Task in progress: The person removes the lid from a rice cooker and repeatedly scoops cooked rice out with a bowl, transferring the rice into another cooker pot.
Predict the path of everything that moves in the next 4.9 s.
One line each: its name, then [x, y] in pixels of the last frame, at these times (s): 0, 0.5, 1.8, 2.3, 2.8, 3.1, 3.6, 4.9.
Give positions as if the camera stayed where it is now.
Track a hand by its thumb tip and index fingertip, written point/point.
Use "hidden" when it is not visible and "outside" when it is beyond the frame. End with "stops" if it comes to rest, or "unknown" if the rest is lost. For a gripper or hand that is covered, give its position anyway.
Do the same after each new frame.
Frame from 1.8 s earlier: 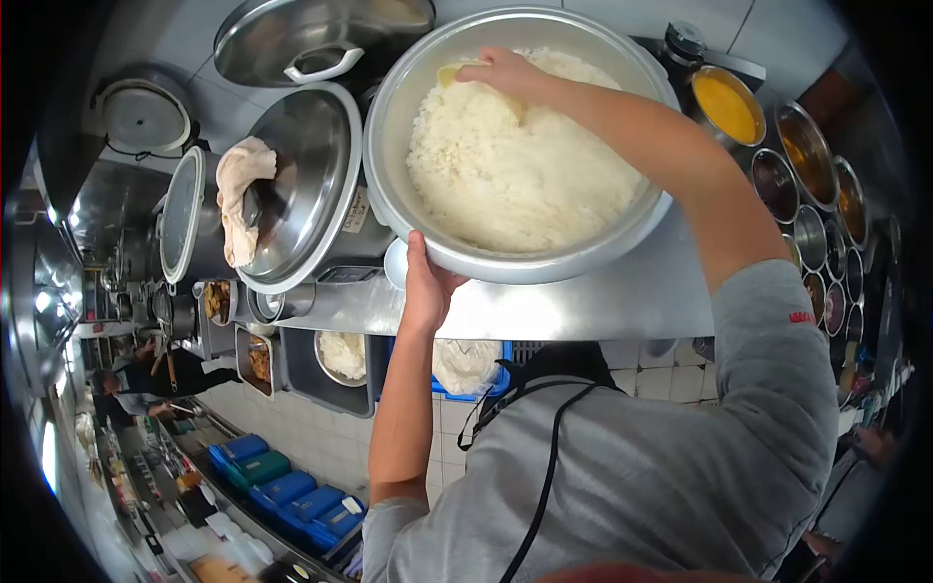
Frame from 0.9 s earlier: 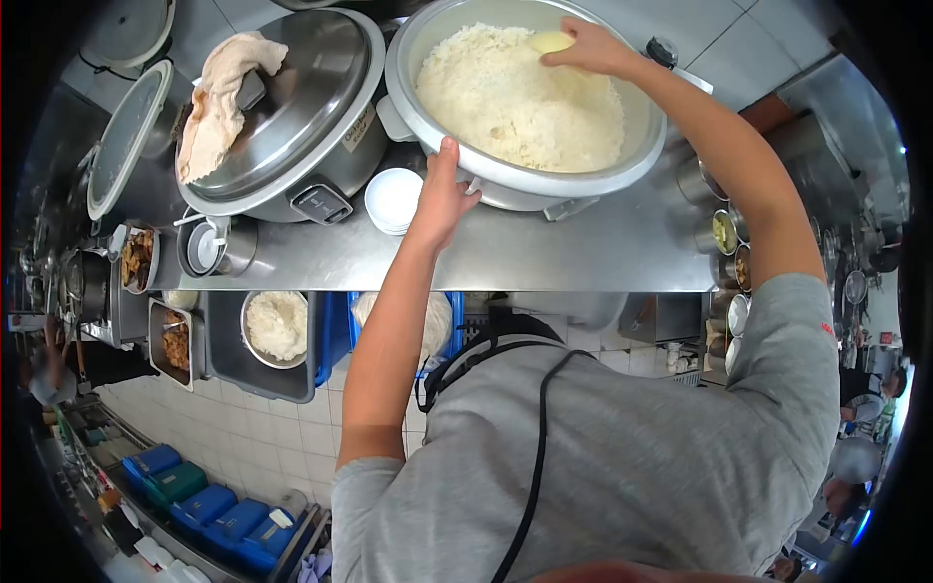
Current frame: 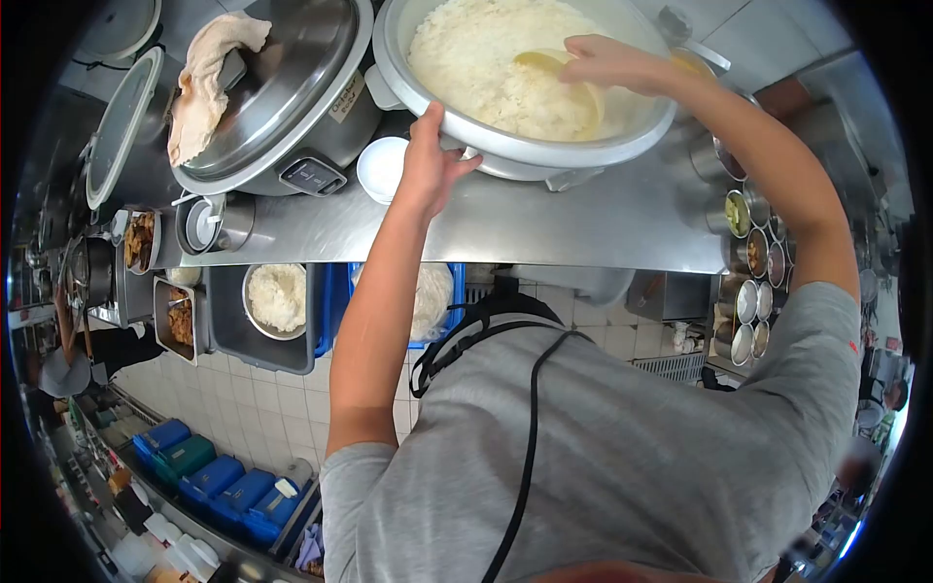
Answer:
pale yellow plastic bowl: [561, 90] [498, 80] [503, 89] [600, 41] [621, 39] [623, 44] [626, 29] [582, 33]
left hand: [431, 102]/[445, 112] [435, 113]/[447, 112] [431, 111]/[435, 109] [431, 105]/[447, 112] [434, 105]/[445, 108] [452, 172]/[456, 168] [412, 401]/[415, 412] [343, 432]/[344, 435]
right hand: [562, 78]/[577, 73] [487, 32]/[482, 60] [496, 63]/[485, 68] [635, 15]/[593, 14] [673, 40]/[638, 23] [676, 48]/[641, 34] [670, 33]/[634, 18] [636, 53]/[595, 24]

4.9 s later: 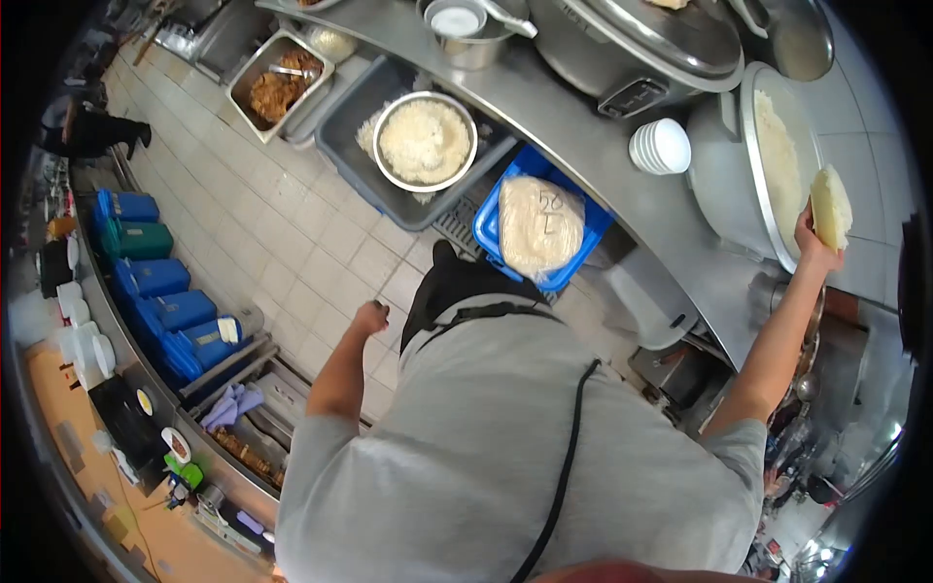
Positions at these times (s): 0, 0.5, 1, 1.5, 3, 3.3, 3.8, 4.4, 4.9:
pale yellow plastic bowl: [828, 208] [822, 197] outside hidden [575, 400] [586, 459] [637, 460] [727, 428] [831, 333]
left hand: [387, 313]/[383, 317] [346, 195]/[342, 203] outside outside [505, 219]/[517, 206] [460, 278]/[457, 267] [521, 288]/[514, 278] [532, 303]/[521, 299] [782, 248]/[774, 247]

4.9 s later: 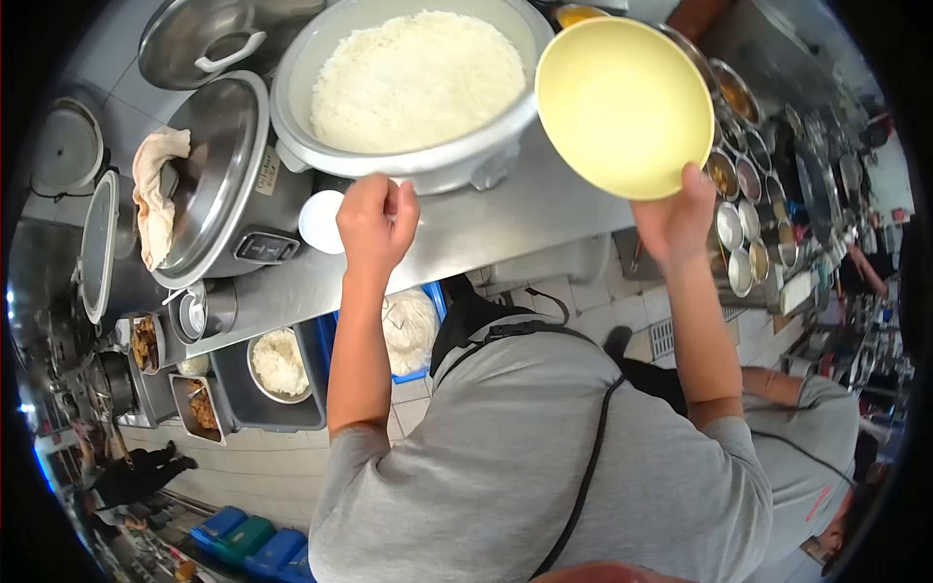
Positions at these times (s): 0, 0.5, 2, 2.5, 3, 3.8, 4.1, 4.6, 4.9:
pale yellow plastic bowl: [624, 108] [379, 19] [371, 110] [343, 114] [376, 56] [402, 96] [423, 33] [421, 59] [461, 61]
left hand: [403, 186]/[394, 204] [347, 94]/[338, 126] [328, 97]/[329, 129] stops
right hand: [693, 166]/[651, 116] [371, 41]/[396, 18] [400, 114]/[374, 99] [362, 124]/[339, 103] [387, 70]/[374, 45] [427, 96]/[406, 75] [435, 48]/[427, 24] [446, 76]/[434, 53] [464, 75]/[468, 54]

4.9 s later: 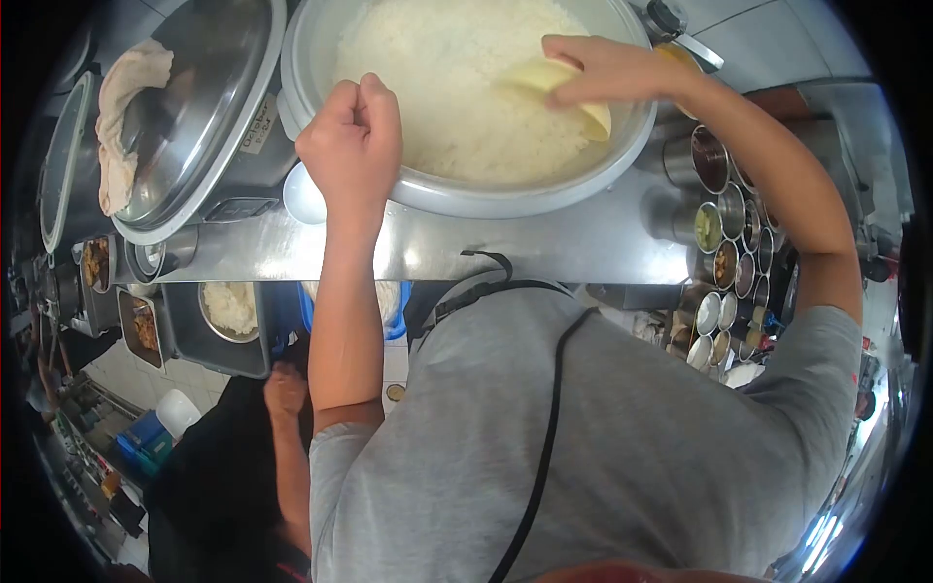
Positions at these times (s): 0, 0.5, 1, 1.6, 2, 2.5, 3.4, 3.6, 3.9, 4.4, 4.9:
pale yellow plastic bowl: [560, 93] [536, 90] [509, 111] [413, 109] [419, 116] [533, 79] [597, 57] [599, 70] [554, 85] [537, 100] [483, 66]
left hand: [374, 79]/[368, 127] [367, 79]/[365, 125] [371, 79]/[366, 126] [356, 80]/[356, 120] [356, 80]/[353, 123] [360, 78]/[358, 124] [419, 182]/[381, 139] [415, 188]/[372, 144] [408, 338]/[378, 294] [348, 392]/[339, 379] [359, 426]/[359, 433]
right hand: [557, 118]/[570, 86] [518, 58]/[532, 75] [493, 65]/[490, 89] [348, 82]/[377, 90] [390, 94]/[406, 97] [564, 25]/[521, 41] [669, 58]/[607, 24] [675, 73]/[610, 34] [633, 96]/[568, 51] [613, 121]/[550, 68] [566, 78]/[509, 37]

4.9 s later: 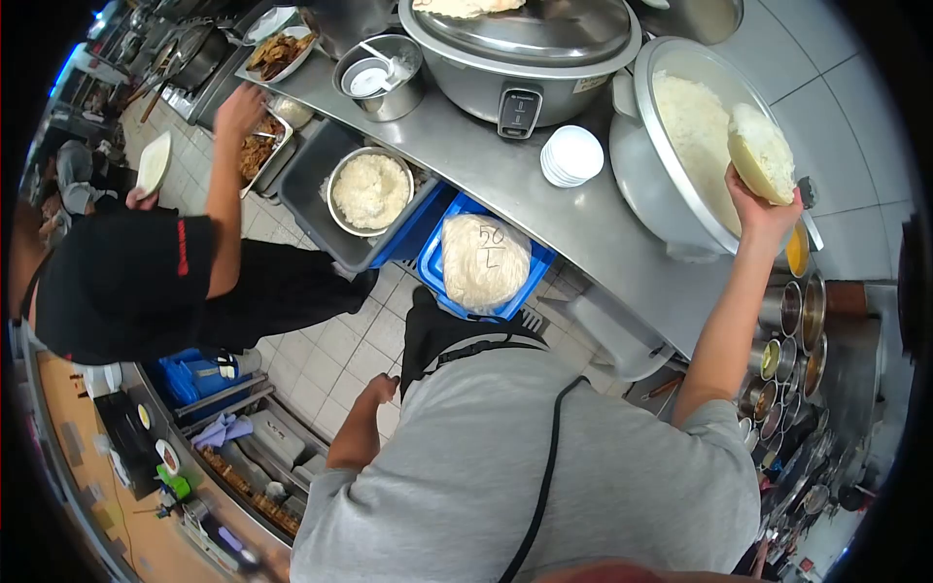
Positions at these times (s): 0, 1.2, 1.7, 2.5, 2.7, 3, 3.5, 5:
pale yellow plastic bowl: [760, 157] outside outside [636, 431] [666, 422] [733, 361] [824, 243] [708, 173]
left hand: [399, 379]/[389, 386] [314, 297]/[316, 303] [360, 263]/[358, 266] [442, 332]/[438, 322] [535, 318]/[523, 312] [713, 224]/[706, 222] [741, 174]/[724, 177] [725, 135]/[709, 155]
right hand: [791, 182]/[773, 154] outside outside [642, 470]/[636, 438] [678, 464]/[672, 432] [750, 406]/[743, 377] [838, 274]/[831, 254] [718, 187]/[710, 155]

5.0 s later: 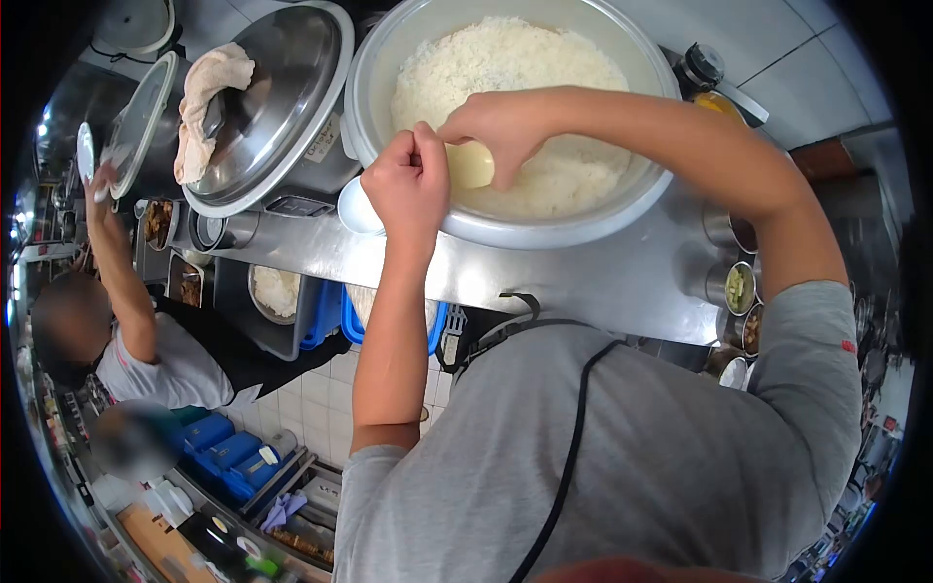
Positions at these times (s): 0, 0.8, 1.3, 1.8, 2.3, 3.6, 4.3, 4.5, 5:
pale yellow plastic bowl: [468, 163] [557, 95] [542, 105] [569, 124] [505, 170] [468, 158] [570, 124] [629, 106] [683, 116]
left hand: [422, 125]/[424, 162] [421, 124]/[424, 159] [419, 127]/[423, 166] [424, 128]/[428, 158] [422, 127]/[426, 158] [407, 127]/[424, 151] [411, 134]/[419, 154] [410, 146]/[418, 162] [436, 321]/[415, 305]
right hand: [493, 171]/[463, 136] [568, 115]/[555, 83] [546, 128]/[552, 90] [545, 89]/[560, 94] [472, 140]/[490, 150] [412, 143]/[416, 149] [582, 64]/[556, 78] [661, 89]/[627, 77] [732, 133]/[675, 95]

